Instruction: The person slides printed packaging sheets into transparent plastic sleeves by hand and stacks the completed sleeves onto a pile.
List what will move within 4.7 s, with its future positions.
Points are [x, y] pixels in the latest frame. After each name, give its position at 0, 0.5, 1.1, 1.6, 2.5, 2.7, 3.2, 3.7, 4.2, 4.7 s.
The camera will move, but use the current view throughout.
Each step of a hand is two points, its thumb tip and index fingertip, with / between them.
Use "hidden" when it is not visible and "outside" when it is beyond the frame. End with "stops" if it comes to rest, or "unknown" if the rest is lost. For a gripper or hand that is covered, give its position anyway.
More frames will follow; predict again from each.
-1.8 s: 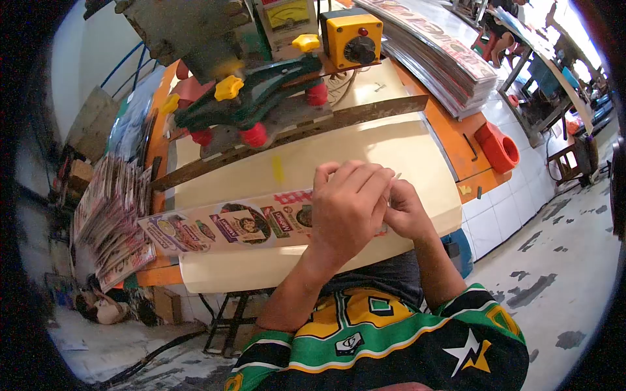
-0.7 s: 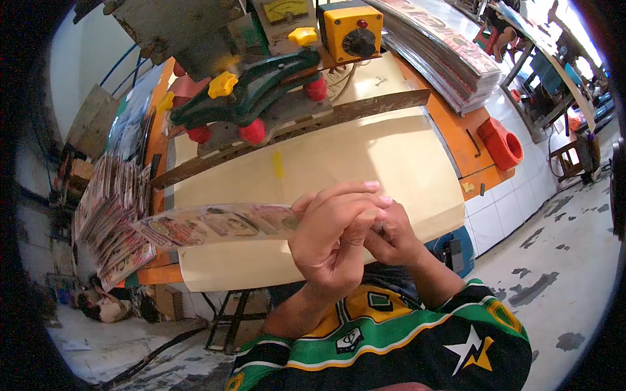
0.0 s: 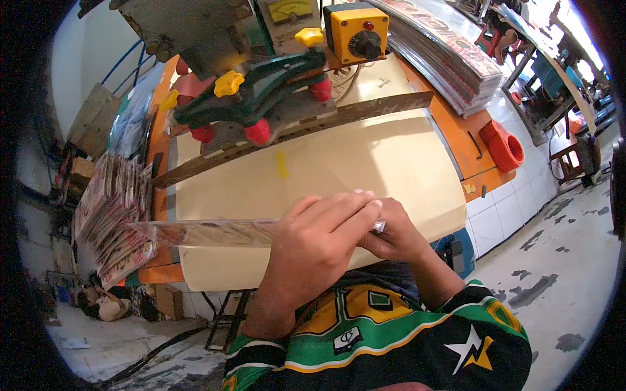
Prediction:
printed sauce packaging sheet in clear sleeve: [245, 234] [232, 230] [285, 247] [426, 236] [429, 174] [417, 169] [391, 178] [327, 186] [302, 238] [389, 201]
left hand: [363, 229]/[372, 205] [323, 236]/[332, 235] [103, 256]/[112, 241] [74, 258]/[77, 252] [142, 208]/[143, 194] [197, 212]/[201, 200] [225, 190]/[231, 191] [164, 193]/[175, 192] [137, 233]/[139, 230] [110, 298]/[114, 292]
right hand: [347, 240]/[349, 225] [323, 255]/[316, 238] [438, 238]/[403, 225] [555, 165]/[547, 159] [534, 145]/[524, 137] [531, 144]/[522, 139] [534, 152]/[527, 141] [505, 171]/[494, 154] [465, 227]/[444, 222] [533, 178]/[528, 168]

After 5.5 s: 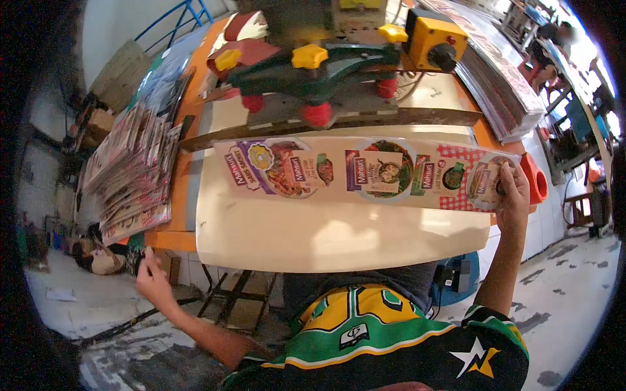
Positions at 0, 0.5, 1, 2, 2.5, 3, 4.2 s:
printed sauce packaging sheet in clear sleeve: [367, 172] [354, 169] [338, 195] [337, 202] [332, 202] [327, 205] [329, 210]
left hand: [153, 251]/[158, 262] [188, 209]/[183, 201] [182, 202]/[179, 190] [177, 197]/[183, 196] [169, 200]/[175, 196] [166, 204]/[170, 200] [174, 204]/[177, 206]
right hand: [506, 166]/[496, 158] [488, 168]/[479, 160] [482, 179]/[473, 172] [469, 169]/[457, 164] [460, 168]/[449, 165] [453, 173]/[444, 167] [468, 174]/[458, 169]

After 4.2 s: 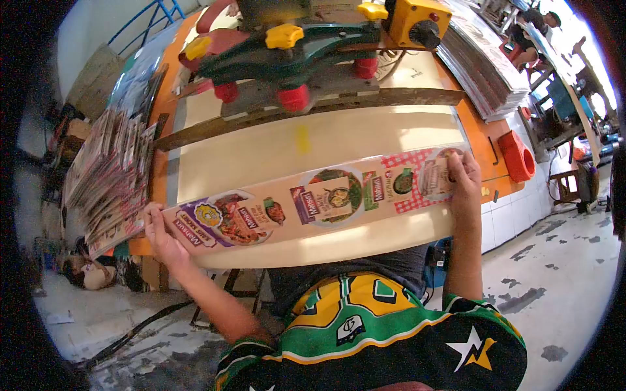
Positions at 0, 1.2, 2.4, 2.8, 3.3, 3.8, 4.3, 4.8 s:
printed sauce packaging sheet in clear sleeve: [315, 199] [354, 184] [366, 208] [357, 181] [347, 190] [352, 190] [355, 189] [299, 201]
left hand: [153, 208]/[157, 210] [175, 176]/[176, 166] [157, 199]/[147, 186] [176, 206]/[174, 198] [160, 226]/[161, 215] [167, 224]/[165, 211] [166, 224]/[164, 213] [214, 249]/[208, 236]
right hand: [457, 153]/[446, 149] [502, 166]/[494, 159] [495, 167]/[485, 164] [488, 160]/[477, 153] [483, 148]/[466, 146] [480, 146]/[464, 146] [476, 147]/[460, 147] [449, 153]/[434, 149]

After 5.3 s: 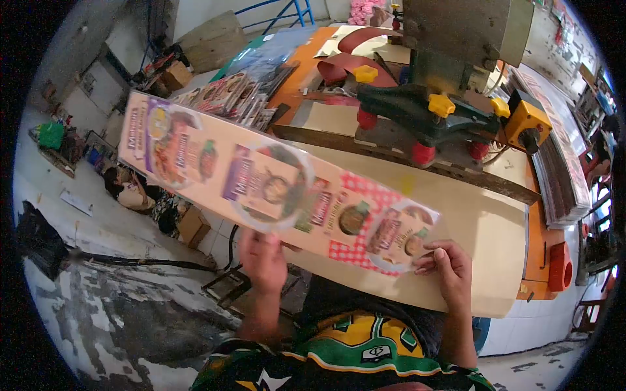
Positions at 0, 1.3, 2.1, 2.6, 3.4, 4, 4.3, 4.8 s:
printed sauce packaging sheet in clear sleeve: [259, 183] [200, 97] [205, 94] stops
printed sauce packaging sheet in clear sleeve: [562, 137] [562, 137] [562, 137] [562, 137] [567, 145] [580, 205] [580, 222] [549, 268]
left hand: [269, 234]/[261, 207] [179, 104]/[183, 107] [251, 195]/[257, 194] [314, 221]/[315, 223] [317, 220]/[317, 224] [320, 221]/[319, 226] [324, 220]/[325, 226] [347, 222]/[348, 226]
right hand: [438, 249]/[430, 247] [433, 259]/[424, 258] [599, 210]/[597, 207] [588, 197]/[589, 200] [602, 203]/[599, 202] [588, 300]/[589, 289] [575, 324]/[577, 313] [555, 332]/[558, 323]

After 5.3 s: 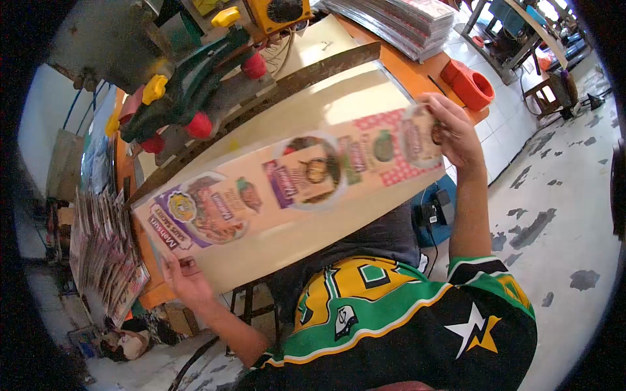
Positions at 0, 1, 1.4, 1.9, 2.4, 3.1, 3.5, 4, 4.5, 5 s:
printed sauce packaging sheet in clear sleeve: [293, 176] [228, 189] [236, 191] [234, 175] [240, 171] [267, 198] [266, 203] [267, 203] [284, 225] [277, 229]
left hand: [167, 259]/[167, 249] [158, 284]/[154, 279] [167, 288]/[170, 286] [171, 275]/[175, 280] [165, 242]/[146, 236] [222, 232]/[213, 244] [229, 239]/[220, 250] [229, 241]/[221, 254] [263, 244]/[251, 249] [249, 238]/[242, 237]
right hand: [436, 101]/[421, 97] [369, 94]/[338, 99] [352, 117]/[345, 88] [384, 110]/[375, 86] [393, 103]/[390, 85] [405, 96]/[397, 97] [391, 103]/[377, 103] [392, 106]/[382, 105] [377, 116]/[371, 116] [400, 66]/[382, 65]

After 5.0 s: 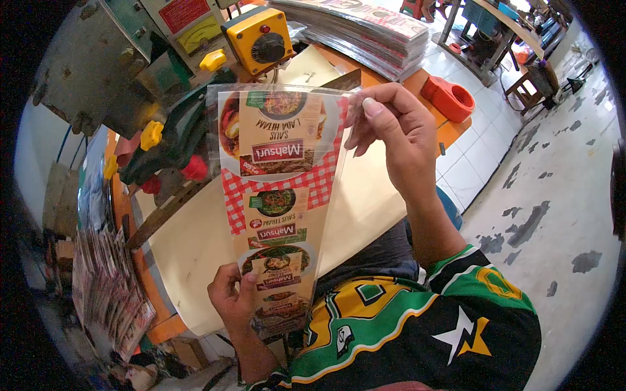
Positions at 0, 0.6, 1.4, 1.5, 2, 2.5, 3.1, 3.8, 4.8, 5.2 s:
printed sauce packaging sheet in clear sleeve: [276, 260] [275, 271] [281, 224] [283, 222] [284, 279] [306, 251] [315, 248] [268, 230] [280, 244] [291, 253]
left hand: [251, 271]/[244, 270] [253, 275]/[244, 276] [274, 242]/[265, 227] [278, 237]/[271, 223] [252, 209]/[255, 203] [273, 259]/[269, 254] [232, 290]/[225, 272] [157, 293]/[154, 276] [156, 278]/[161, 275] [164, 287]/[167, 288]
right hand: [373, 102]/[357, 102] [366, 96]/[354, 107] [322, 105]/[320, 119] [318, 106]/[317, 119] [344, 79]/[341, 69] [373, 90]/[370, 100] [393, 95]/[390, 106] [396, 124]/[376, 114] [388, 126]/[375, 137] [392, 136]/[383, 147]

